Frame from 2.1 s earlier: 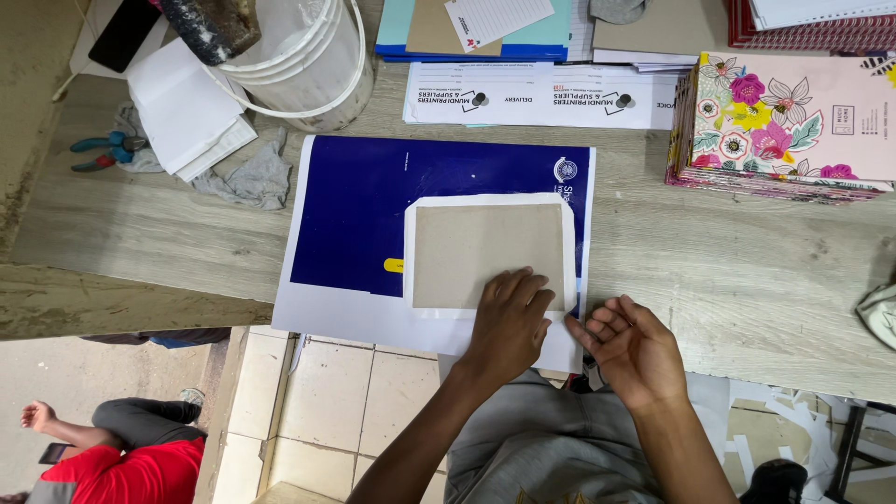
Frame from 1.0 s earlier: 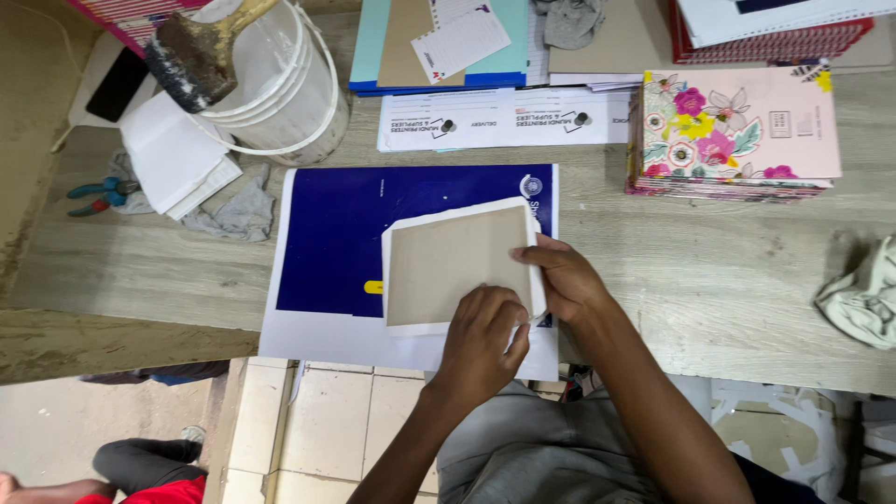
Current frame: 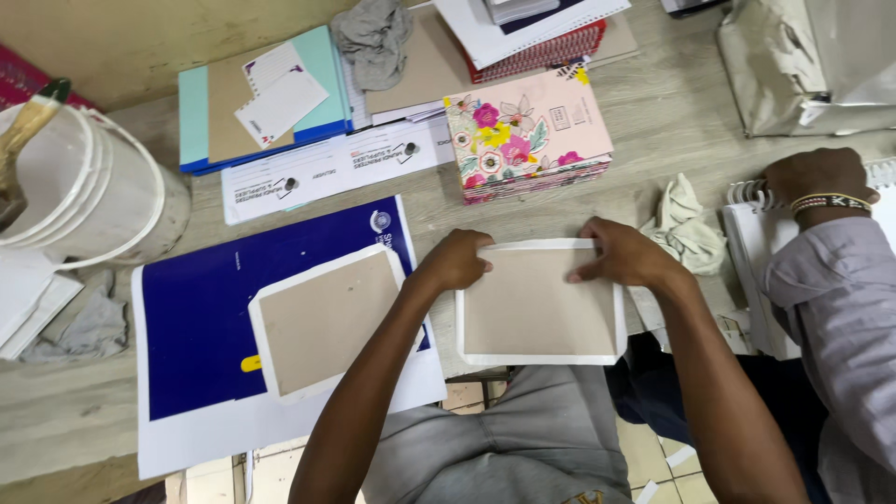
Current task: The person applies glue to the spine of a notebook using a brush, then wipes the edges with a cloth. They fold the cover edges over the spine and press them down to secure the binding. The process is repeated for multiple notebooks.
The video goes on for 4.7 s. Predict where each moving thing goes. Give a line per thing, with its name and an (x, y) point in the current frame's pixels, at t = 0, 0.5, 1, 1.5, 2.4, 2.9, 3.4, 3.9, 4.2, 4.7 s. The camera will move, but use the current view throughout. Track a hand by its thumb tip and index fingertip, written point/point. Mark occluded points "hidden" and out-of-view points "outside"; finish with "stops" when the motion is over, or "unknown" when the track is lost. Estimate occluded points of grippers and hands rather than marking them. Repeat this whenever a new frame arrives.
pale greenish-white wiping cloth: (685, 231) (685, 231) (685, 231) (685, 231) (686, 230) (590, 234) (587, 227) (576, 228) (455, 226) (513, 227)
left hand: (491, 265)/(497, 246) (493, 248)/(496, 227) (508, 266)/(508, 231) (507, 255)/(514, 234) (557, 275)/(548, 246) (560, 267)/(549, 252) (558, 270)/(542, 248) (557, 277)/(517, 239) (546, 273)/(513, 266) (529, 269)/(508, 265)
right hand: (576, 280)/(581, 246) (564, 270)/(569, 227) (569, 268)/(573, 230) (570, 270)/(574, 237) (668, 250)/(673, 235) (583, 253)/(580, 251) (586, 253)/(581, 253) (585, 262)/(568, 252) (474, 243)/(470, 247) (517, 251)/(516, 248)

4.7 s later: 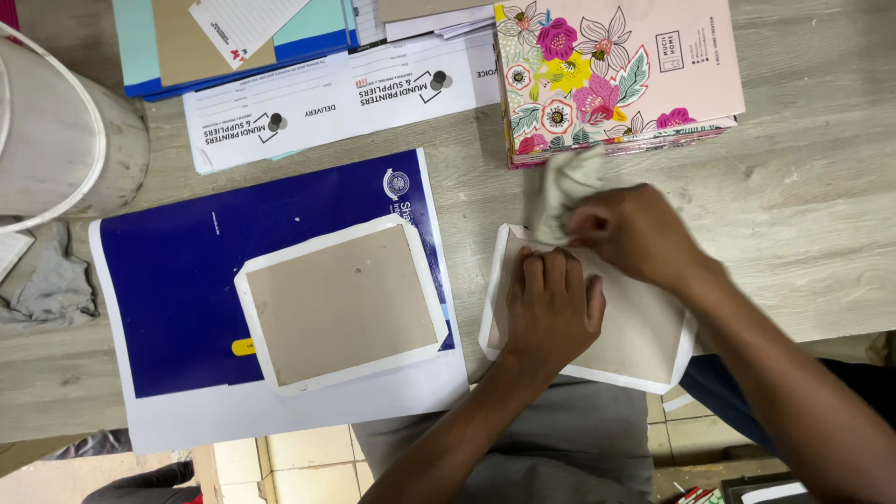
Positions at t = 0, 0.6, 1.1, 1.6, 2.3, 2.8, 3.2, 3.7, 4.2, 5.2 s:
cardboard cover with floral paper edges: (588, 307) (601, 315) (593, 317) (617, 376) (591, 353) (604, 280) (596, 310) (598, 316) (597, 318) (599, 323)
pale greenish-white wiping cloth: (570, 196) (680, 203) (772, 168) (772, 168) (772, 168) (772, 168) (772, 168) (665, 225) (683, 233) (638, 224)
left hand: (595, 274)/(566, 263) (569, 276)/(572, 283) (611, 292)/(593, 235) (592, 314)/(557, 298) (553, 281)/(566, 259) (552, 223)/(557, 198) (616, 286)/(640, 253) (616, 295)/(627, 270) (608, 290)/(624, 267) (615, 296)/(588, 256)
right hand: (576, 236)/(576, 232) (678, 259)/(679, 260) (742, 357)/(779, 339) (704, 374)/(709, 352) (674, 347)/(667, 313) (663, 254)/(672, 234) (674, 253)/(692, 229) (683, 272)/(672, 269) (686, 274)/(678, 276) (650, 271)/(636, 271)

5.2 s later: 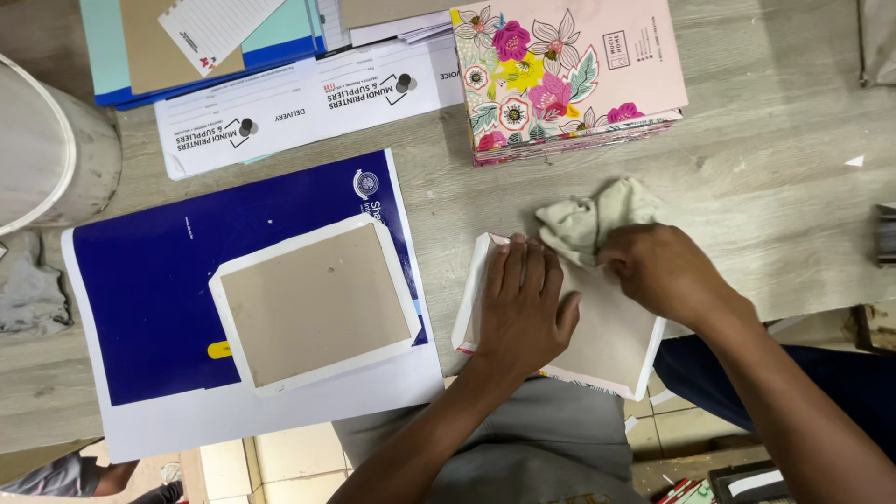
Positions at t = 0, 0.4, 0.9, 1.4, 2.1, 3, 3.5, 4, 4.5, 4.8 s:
cardboard cover with floral paper edges: (563, 316) (559, 316) (559, 316) (560, 317) (556, 318) (561, 324) (576, 342) (617, 386) (653, 431) (663, 440)
pale greenish-white wiping cloth: (599, 221) (493, 197) (550, 214) (591, 230) (501, 209) (705, 177) stops
left hand: (578, 290)/(551, 253) (550, 283)/(542, 273) (546, 281)/(538, 271) (544, 284)/(537, 272) (541, 285)/(535, 280) (575, 294)/(546, 250) (553, 293)/(498, 245) (569, 341)/(550, 346) (563, 350)/(572, 351) (575, 350)/(581, 354)
right hand: (612, 266)/(599, 267) (515, 234)/(512, 237) (576, 255)/(573, 257) (615, 258)/(616, 256) (532, 246)/(532, 244) (567, 248)/(588, 238) (571, 265)/(587, 293) (574, 316)/(561, 330) (584, 358)/(577, 365) (583, 355)/(582, 353)

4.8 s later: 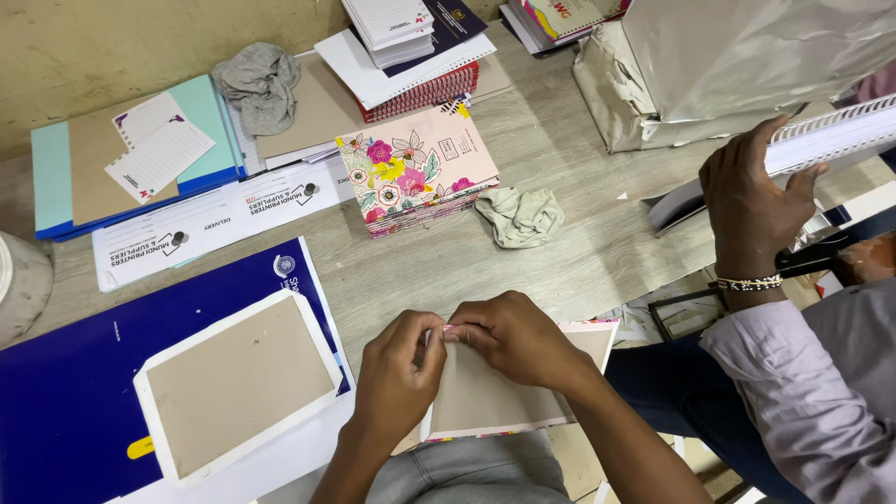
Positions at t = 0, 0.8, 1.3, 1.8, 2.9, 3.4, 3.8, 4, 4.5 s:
cardboard cover with floral paper edges: (514, 381) (502, 388) (499, 403) (470, 368) (410, 404) (411, 428) (400, 424) (401, 415) (411, 352)
left hand: (437, 329)/(444, 332) (429, 355)/(433, 353) (438, 362)/(441, 320) (314, 372)/(395, 331) (450, 364)/(439, 376) (443, 342)/(439, 358) (425, 324)/(419, 355) (426, 330)/(434, 353) (361, 287)/(381, 292)
right hand: (445, 333)/(450, 338) (435, 360)/(445, 363) (445, 370)/(458, 376) (478, 305)/(485, 313) (456, 354)/(455, 359) (448, 340)/(445, 341) (446, 346)/(425, 335) (447, 337)/(445, 334) (516, 290)/(487, 303)

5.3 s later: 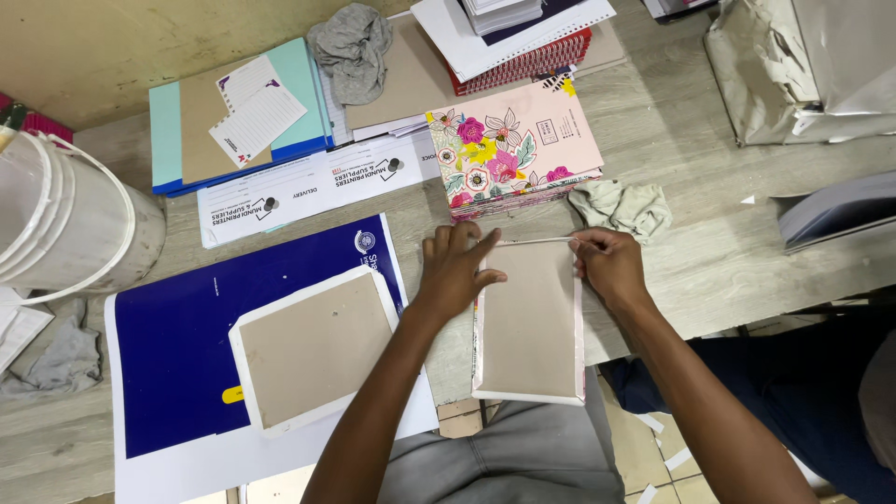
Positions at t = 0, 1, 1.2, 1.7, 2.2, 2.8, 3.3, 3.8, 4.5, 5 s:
cardboard cover with floral paper edges: (529, 321) (506, 345) (504, 348) (500, 347) (501, 340) (505, 343) (505, 348) (531, 355) (496, 331) (512, 437)
pale greenish-white wiping cloth: (622, 209) (615, 210) (491, 237) (492, 229) (527, 239) (616, 257) (647, 249) stops
left hand: (502, 273)/(497, 235) (529, 304)/(530, 273) (529, 305)/(519, 295) (523, 299)/(512, 293) (523, 299)/(510, 289) (523, 304)/(503, 285) (506, 296)/(485, 269) (469, 253)/(483, 271) (407, 284)/(425, 260) (548, 422)/(543, 425)
right hand: (574, 242)/(569, 236) (596, 243)/(593, 228) (512, 261)/(503, 258) (501, 251)/(501, 257) (528, 270)/(530, 272) (609, 294)/(603, 284) (552, 380)/(572, 360) (585, 361)/(571, 344) (585, 366)/(566, 373) (575, 419)/(568, 417)

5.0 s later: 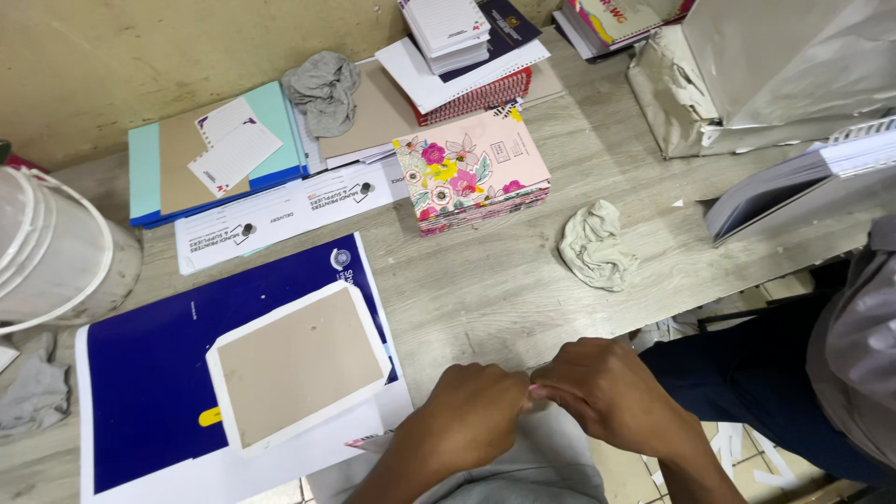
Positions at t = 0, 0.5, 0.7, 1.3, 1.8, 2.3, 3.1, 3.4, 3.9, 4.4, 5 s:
cardboard cover with floral paper edges: (483, 420) (474, 422) (466, 422) (453, 441) (468, 417) (482, 378) (504, 396) (533, 398) (539, 406) (545, 406) (563, 405)
left hand: (516, 405)/(512, 410) (507, 385)/(497, 390) (505, 386)/(503, 387) (495, 376)/(487, 390) (463, 344)/(448, 368) (426, 317)/(422, 353) (438, 320)/(461, 312) (502, 353)/(504, 356) (496, 364)/(483, 372) (497, 364)/(491, 370) (510, 354)/(508, 350)
right hand: (537, 391)/(532, 393) (524, 382)/(520, 375) (522, 379)/(513, 372) (513, 376)/(505, 375) (515, 357)/(501, 327) (545, 350)/(532, 358) (518, 353)/(535, 377) (513, 361)/(525, 371) (510, 372)/(542, 373) (511, 371)/(538, 379) (511, 367)/(527, 375)

